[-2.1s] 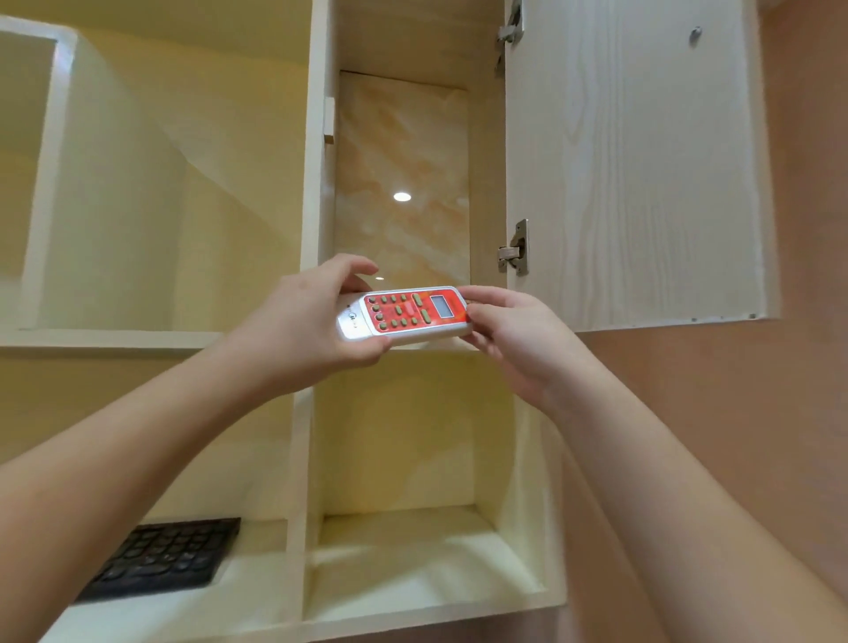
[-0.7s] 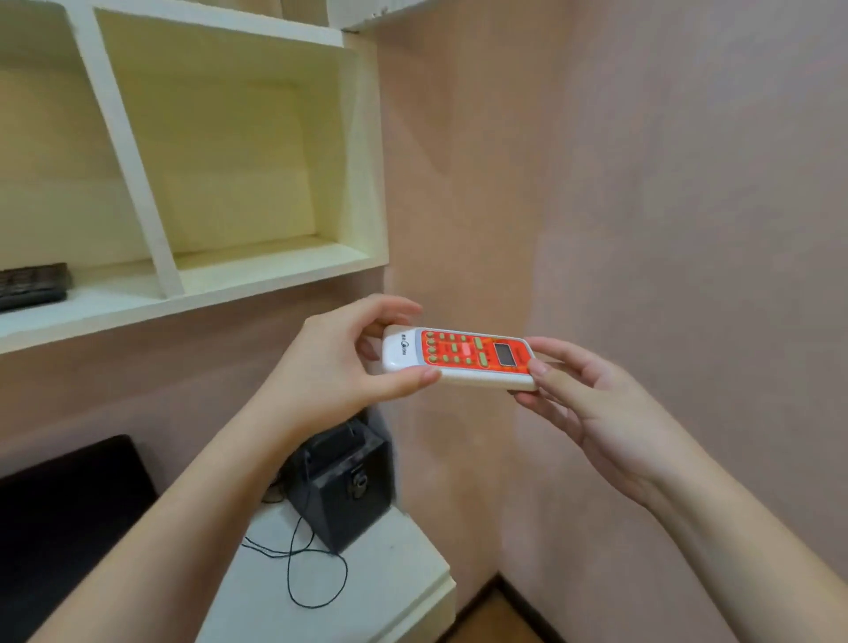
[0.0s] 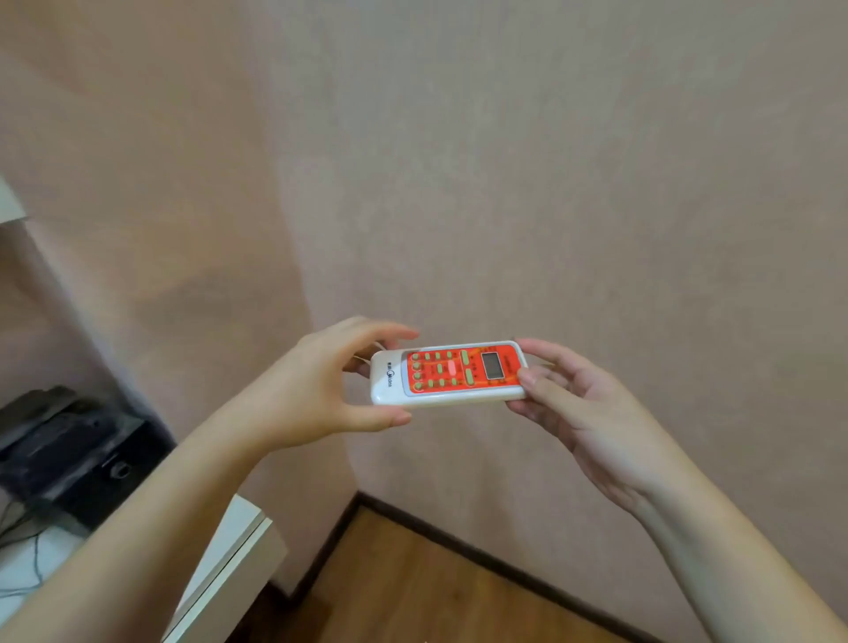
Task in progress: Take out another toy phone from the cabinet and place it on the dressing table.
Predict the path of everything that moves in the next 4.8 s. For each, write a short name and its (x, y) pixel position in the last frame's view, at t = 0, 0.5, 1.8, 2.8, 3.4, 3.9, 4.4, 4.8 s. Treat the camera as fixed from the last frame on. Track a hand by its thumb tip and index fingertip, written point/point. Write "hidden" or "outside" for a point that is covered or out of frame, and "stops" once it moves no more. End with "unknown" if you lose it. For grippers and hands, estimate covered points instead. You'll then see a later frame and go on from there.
white and red toy phone: (449, 373) (571, 391) hidden hidden hidden hidden hidden hidden
left hand: (410, 418)/(420, 332) (518, 408)/(545, 347) unknown
right hand: (520, 371)/(508, 346) (650, 418)/(646, 389) unknown

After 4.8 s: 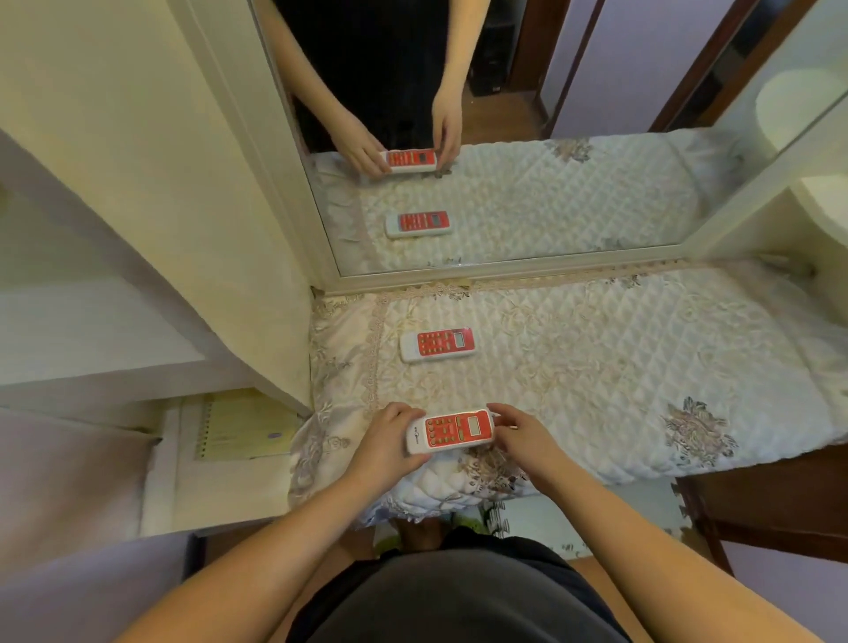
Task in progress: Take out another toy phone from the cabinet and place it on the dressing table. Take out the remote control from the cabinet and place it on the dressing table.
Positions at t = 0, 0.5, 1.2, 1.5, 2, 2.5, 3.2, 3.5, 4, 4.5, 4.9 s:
left hand: (432, 454)/(425, 413) (430, 451)/(421, 408) (430, 446)/(421, 404) (430, 448)/(420, 405) (422, 439)/(408, 406) (418, 461)/(394, 437) (379, 552)/(340, 511) outside outside outside outside
right hand: (498, 432)/(486, 409) (499, 429)/(485, 414) (504, 432)/(488, 415) (502, 428)/(488, 412) (501, 422)/(489, 416) (485, 434)/(479, 411) (407, 510)/(391, 462) (327, 638)/(303, 574) outside outside outside

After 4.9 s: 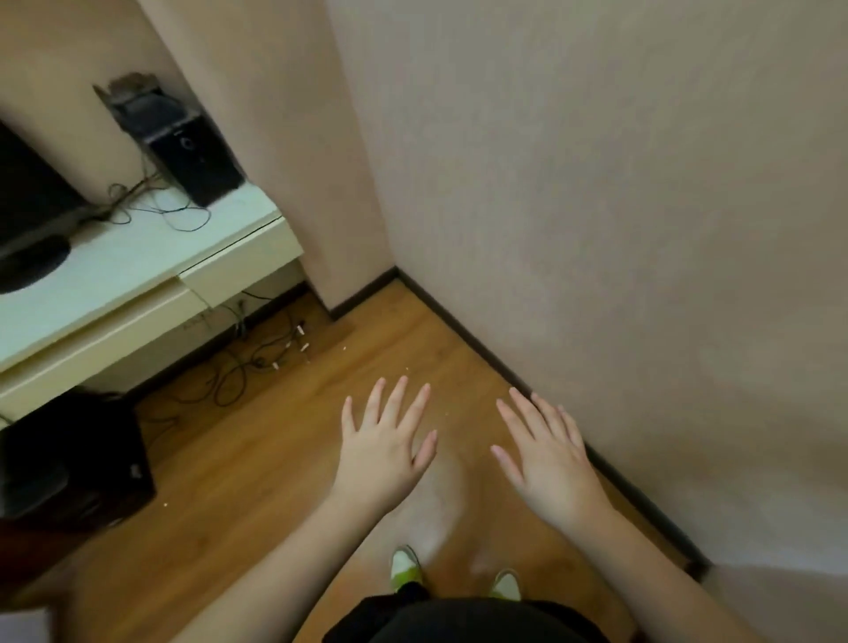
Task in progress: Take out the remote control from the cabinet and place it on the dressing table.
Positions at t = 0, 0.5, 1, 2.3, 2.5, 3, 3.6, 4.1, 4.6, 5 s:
left hand: (437, 429)/(424, 383) (281, 436)/(263, 405) (168, 401)/(155, 380) (167, 226)/(163, 223) (139, 210)/(140, 209) (79, 134)/(82, 127) outside outside outside outside
right hand: (497, 443)/(502, 406) (336, 418)/(339, 383) (216, 376)/(227, 344) (205, 220)/(206, 200) (171, 207)/(173, 189) (108, 131)/(109, 111) outside outside outside outside

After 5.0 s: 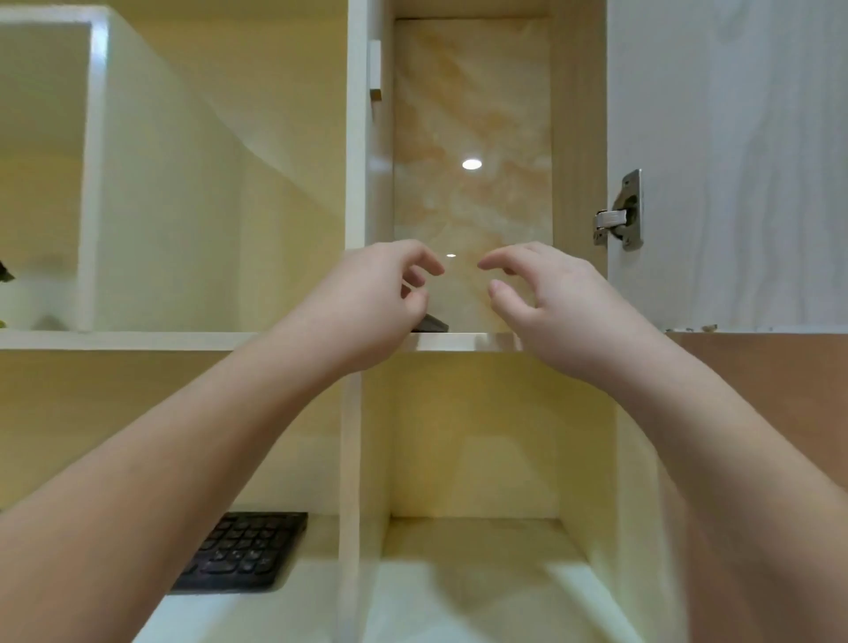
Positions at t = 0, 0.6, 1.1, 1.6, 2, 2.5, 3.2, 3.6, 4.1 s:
black remote control: (427, 323) (427, 323) (446, 316) (464, 309) (483, 264) (472, 284) (367, 537) outside hidden
left hand: (427, 282)/(451, 265) (436, 291)/(435, 291) (442, 310)/(419, 325) (464, 301)/(441, 287) (475, 278)/(463, 222) (461, 314)/(446, 238) (328, 563)/(355, 418) outside unknown
right hand: (493, 273)/(474, 256) (494, 276)/(466, 272) (525, 299)/(481, 285) (534, 292)/(497, 271) (550, 254)/(536, 233) (547, 250)/(525, 246) (544, 494)/(511, 504) outside unknown

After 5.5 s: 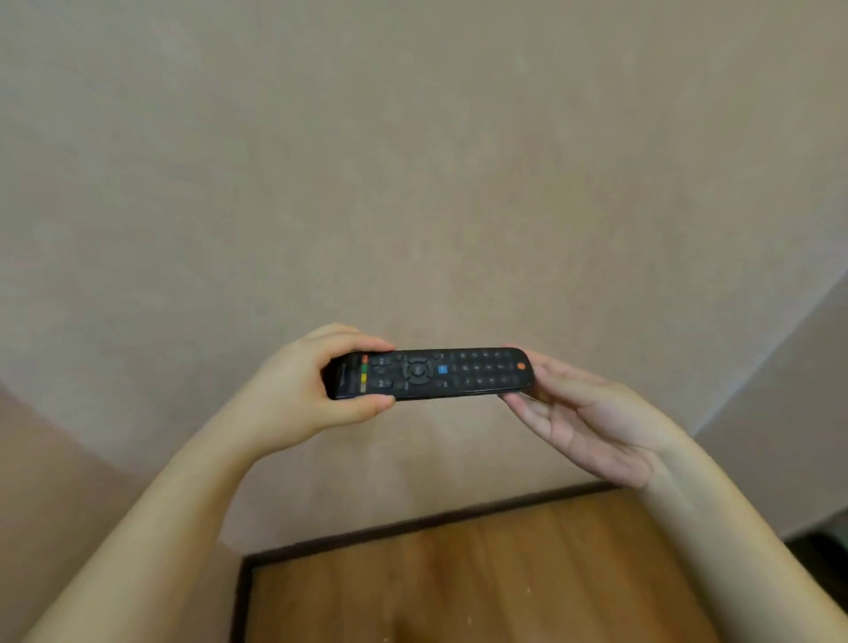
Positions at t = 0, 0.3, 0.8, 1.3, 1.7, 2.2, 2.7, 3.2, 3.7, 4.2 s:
black remote control: (429, 374) (535, 406) outside outside outside outside outside hidden outside outside
left hand: (392, 405)/(399, 357) (495, 425)/(507, 384) outside outside outside outside outside unknown
right hand: (528, 374)/(495, 352) (648, 435)/(616, 406) outside unknown

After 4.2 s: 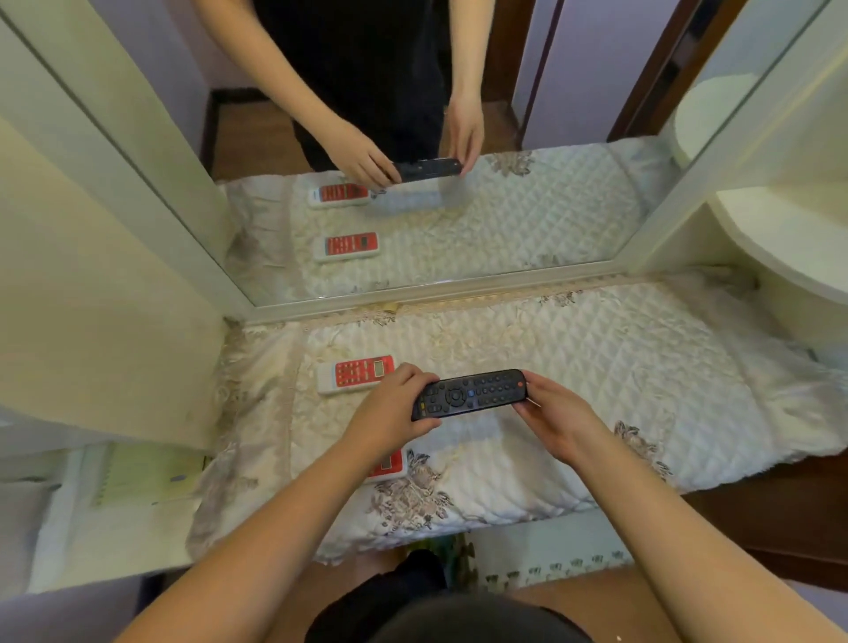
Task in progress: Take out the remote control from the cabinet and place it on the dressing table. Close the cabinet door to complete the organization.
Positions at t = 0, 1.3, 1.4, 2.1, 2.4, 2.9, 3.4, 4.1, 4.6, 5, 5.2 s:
black remote control: (469, 394) (486, 397) (485, 397) (473, 393) (473, 393) (473, 393) (473, 393) (473, 393) hidden hidden hidden
left hand: (441, 420)/(438, 376) (464, 418)/(457, 381) (462, 417)/(452, 374) (430, 424)/(417, 395) (465, 469)/(446, 421) (542, 630)/(507, 550) outside outside unknown
right hand: (521, 389)/(509, 374) (537, 397)/(537, 382) (537, 395)/(537, 382) (534, 424)/(536, 399) (546, 480)/(546, 441) (620, 618)/(612, 546) outside/(535, 640) outside outside unknown

